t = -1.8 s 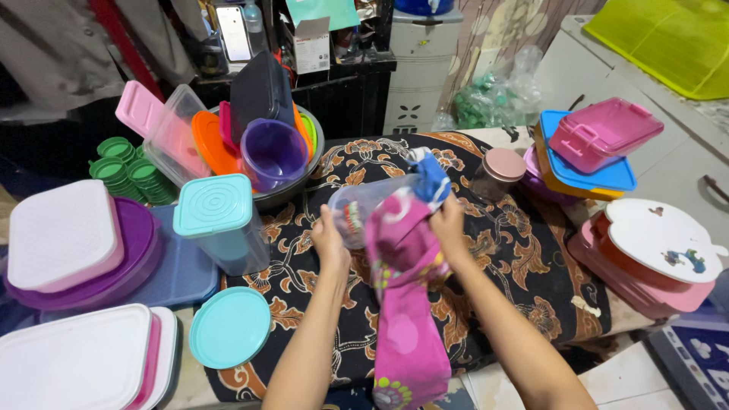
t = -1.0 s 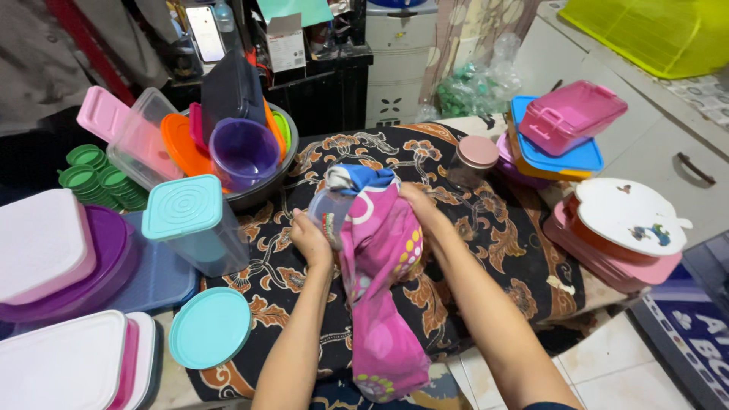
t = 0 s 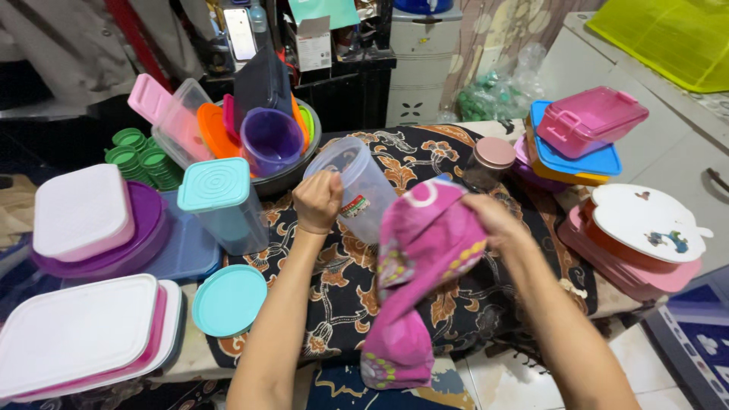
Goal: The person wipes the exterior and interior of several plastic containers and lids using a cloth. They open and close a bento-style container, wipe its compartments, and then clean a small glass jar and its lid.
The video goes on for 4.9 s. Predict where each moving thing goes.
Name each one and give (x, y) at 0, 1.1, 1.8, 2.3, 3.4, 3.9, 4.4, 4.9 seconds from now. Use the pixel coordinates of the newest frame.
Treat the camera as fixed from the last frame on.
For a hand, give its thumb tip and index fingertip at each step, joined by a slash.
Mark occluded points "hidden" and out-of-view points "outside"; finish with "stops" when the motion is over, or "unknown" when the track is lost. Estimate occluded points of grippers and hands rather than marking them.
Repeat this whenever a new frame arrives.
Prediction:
pink and blue patterned cloth: (419, 262) (446, 265) stops
clear round plastic canister: (357, 191) (340, 210) (340, 214) (344, 225) (344, 212) (343, 214) (347, 215) (348, 223)
round turquoise lid: (229, 301) (229, 301) (264, 274) (344, 178) (342, 177) (339, 175) (343, 178) (344, 184)
left hand: (337, 171)/(330, 188) (285, 243)/(272, 230) (200, 272)/(220, 268) (314, 172)/(305, 163) (291, 177)/(314, 164) (289, 180)/(315, 169) (294, 182)/(316, 172) (298, 185)/(320, 180)
right hand: (462, 198)/(451, 205) (323, 267)/(319, 257) (273, 279)/(272, 276) (361, 158)/(360, 146) (363, 159)/(347, 146) (366, 217)/(378, 184) (347, 160)/(335, 146) (365, 164)/(357, 149)

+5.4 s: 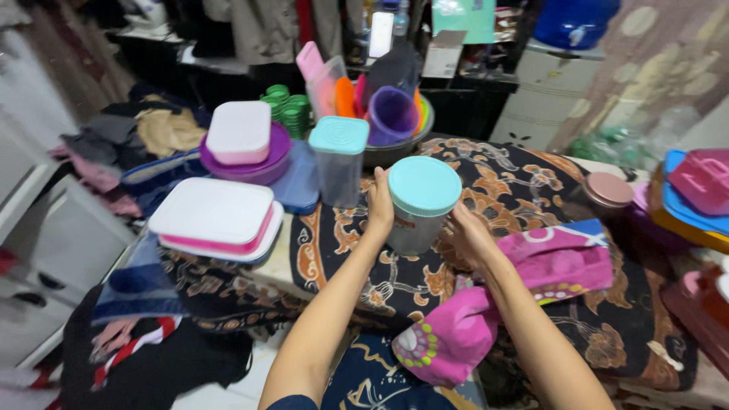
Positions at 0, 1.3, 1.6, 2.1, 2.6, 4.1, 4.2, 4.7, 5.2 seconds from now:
clear round plastic canister: (418, 219) (315, 226) stops
round turquoise lid: (424, 184) (313, 190) (307, 197) stops
navy bento box base: (395, 68) (395, 68) (395, 68) (395, 68) (388, 84) (463, 200) (464, 200) (465, 196) (471, 196)
smoky translucent bento lid: (392, 66) (392, 66) (392, 66) (392, 66) (385, 83) (463, 194) (463, 194) (464, 191) (472, 192)
left hand: (377, 170)/(398, 171) (287, 166)/(292, 161) (330, 165)/(320, 143) (423, 144)/(419, 124) (416, 151)/(417, 135) (436, 198)/(422, 197) (435, 198)/(427, 197) (432, 198)/(426, 192) (439, 200)/(436, 210)
right hand: (454, 204)/(445, 193) (340, 235)/(343, 212) (373, 207)/(372, 188) (432, 115)/(432, 109) (395, 80)/(429, 72) (488, 210)/(488, 208) (490, 210)/(491, 208) (484, 211)/(488, 207) (499, 207)/(502, 191)

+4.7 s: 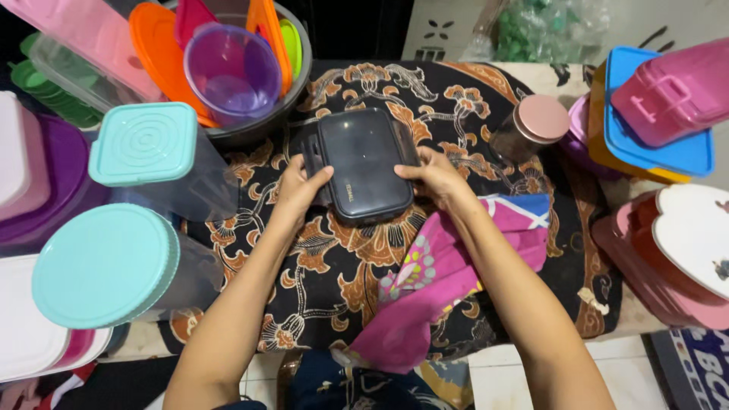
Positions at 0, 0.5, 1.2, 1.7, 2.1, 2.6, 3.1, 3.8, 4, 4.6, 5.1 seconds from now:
pink and blue patterned cloth: (447, 270) (447, 270) (447, 270) (447, 270) (447, 270) (447, 270) (447, 270) (407, 305) (400, 299) (411, 289) (405, 268)
navy bento box base: (364, 171) (368, 174) (369, 205) (364, 206) (385, 177) stops
smoky translucent bento lid: (363, 162) (367, 167) (367, 195) (361, 195) (376, 193) (365, 265) (357, 199) (345, 228) (330, 205) (331, 212) (319, 223)
left hand: (329, 170)/(321, 159) (338, 172)/(340, 179) (320, 157)/(329, 157) (328, 170)/(326, 174) (334, 169)/(326, 161) (310, 168)/(357, 154) (311, 178)/(325, 164) (309, 183)/(353, 165) (294, 181)/(339, 159) (306, 178)/(351, 162) (331, 187)/(359, 165)
right hand: (397, 172)/(402, 161) (415, 162)/(416, 136) (437, 202)/(446, 179) (436, 189)/(435, 174) (462, 165)/(463, 145) (443, 271)/(425, 262) (520, 222)/(553, 192) (420, 196)/(413, 184) (341, 246)/(325, 224) (370, 186)/(361, 161) (381, 109)/(365, 65)

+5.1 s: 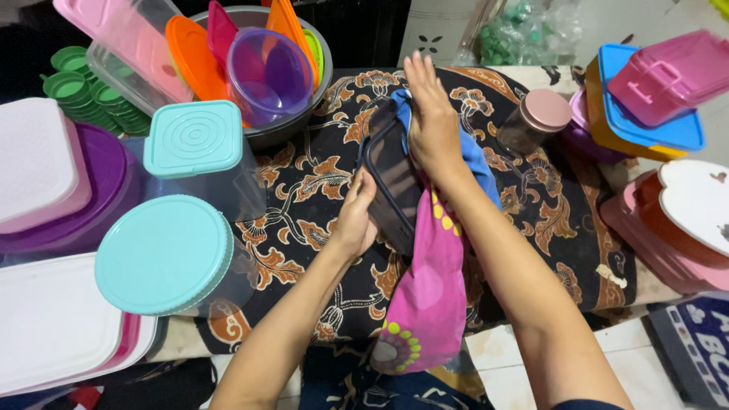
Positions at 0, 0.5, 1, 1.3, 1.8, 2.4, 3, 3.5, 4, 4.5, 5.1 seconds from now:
pink and blue patterned cloth: (436, 245) (431, 240) (441, 253) (454, 260) (451, 265) (424, 269) (428, 289) (443, 253) (441, 277) (459, 259) (420, 257)
navy bento box base: (432, 150) (432, 150) (432, 150) (432, 150) (432, 150) (432, 150) (432, 150) (432, 150) (432, 150) (451, 136) (464, 134)
smoky translucent bento lid: (394, 177) (392, 174) (399, 172) (402, 190) (403, 183) (378, 183) (395, 179) (390, 182) (364, 175) (358, 162) (365, 165)
left hand: (365, 171)/(387, 152) (380, 175)/(384, 147) (364, 164)/(377, 139) (349, 160)/(352, 127) (352, 163)/(384, 147) (351, 170)/(385, 159) (339, 161)/(364, 151) (345, 164)/(367, 151) (304, 157)/(330, 143) (293, 153)/(316, 135) (346, 164)/(349, 137)
right hand: (412, 97)/(402, 55) (402, 106)/(385, 79) (456, 134)/(456, 106) (484, 169)/(477, 166) (404, 189)/(417, 164) (385, 185)/(374, 159) (403, 253)/(388, 235) (451, 161)/(437, 138) (421, 193)/(428, 163) (472, 173)/(465, 152) (366, 152)/(387, 111)

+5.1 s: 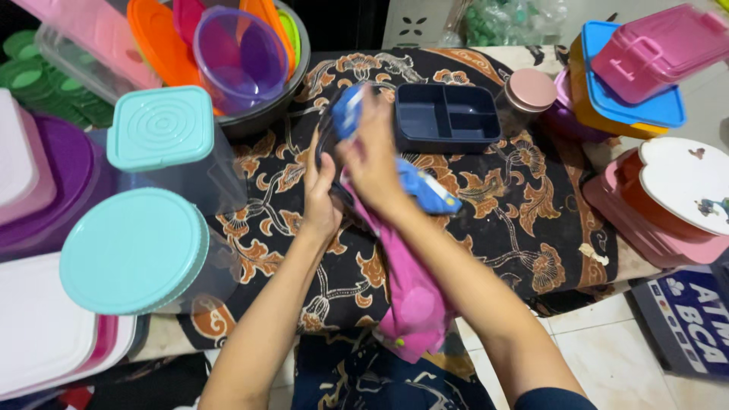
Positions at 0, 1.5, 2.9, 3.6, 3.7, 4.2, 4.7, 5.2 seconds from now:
pink and blue patterned cloth: (404, 245) (410, 250) (406, 263) (404, 276) (399, 274) (381, 267) (383, 251) (384, 248)
smoky translucent bento lid: (342, 154) (346, 157) (336, 163) (328, 155) (329, 156) (322, 146) (339, 153) (324, 156)
left hand: (321, 154)/(324, 126) (307, 141)/(319, 119) (278, 147)/(292, 124) (272, 149)/(282, 123) (275, 151)/(286, 125) (267, 151)/(282, 125) (281, 151)/(300, 131) (272, 152)/(286, 125)
right hand: (342, 141)/(361, 96) (384, 163)/(374, 137) (400, 211)/(390, 190) (381, 241)/(362, 219) (390, 221)/(371, 208) (329, 226)/(321, 194) (333, 190)/(317, 173) (346, 188)/(346, 153)

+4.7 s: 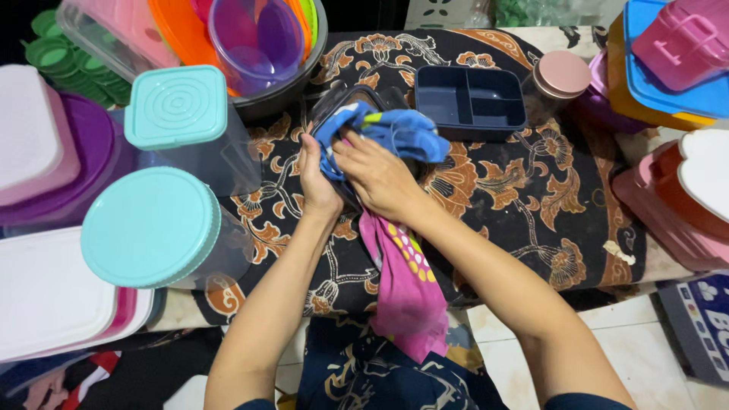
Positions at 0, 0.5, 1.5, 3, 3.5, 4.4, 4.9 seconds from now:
pink and blue patterned cloth: (399, 239) (400, 236) (438, 265) (422, 257) (433, 256) (432, 256) (418, 264)
smoky translucent bento lid: (359, 137) (343, 140) (389, 140) (376, 185) (387, 189) (403, 181) (361, 170)
left hand: (300, 134)/(321, 113) (291, 133)/(306, 106) (311, 114)/(338, 101) (372, 210)/(368, 210) (350, 214)/(285, 139) (391, 198)/(365, 192) (325, 161)/(328, 170)
right hand: (351, 175)/(336, 156) (365, 173)/(366, 137) (463, 157)/(455, 146) (419, 126)/(420, 141) (450, 117)/(456, 146) (474, 121)/(448, 130) (418, 146)/(400, 166)

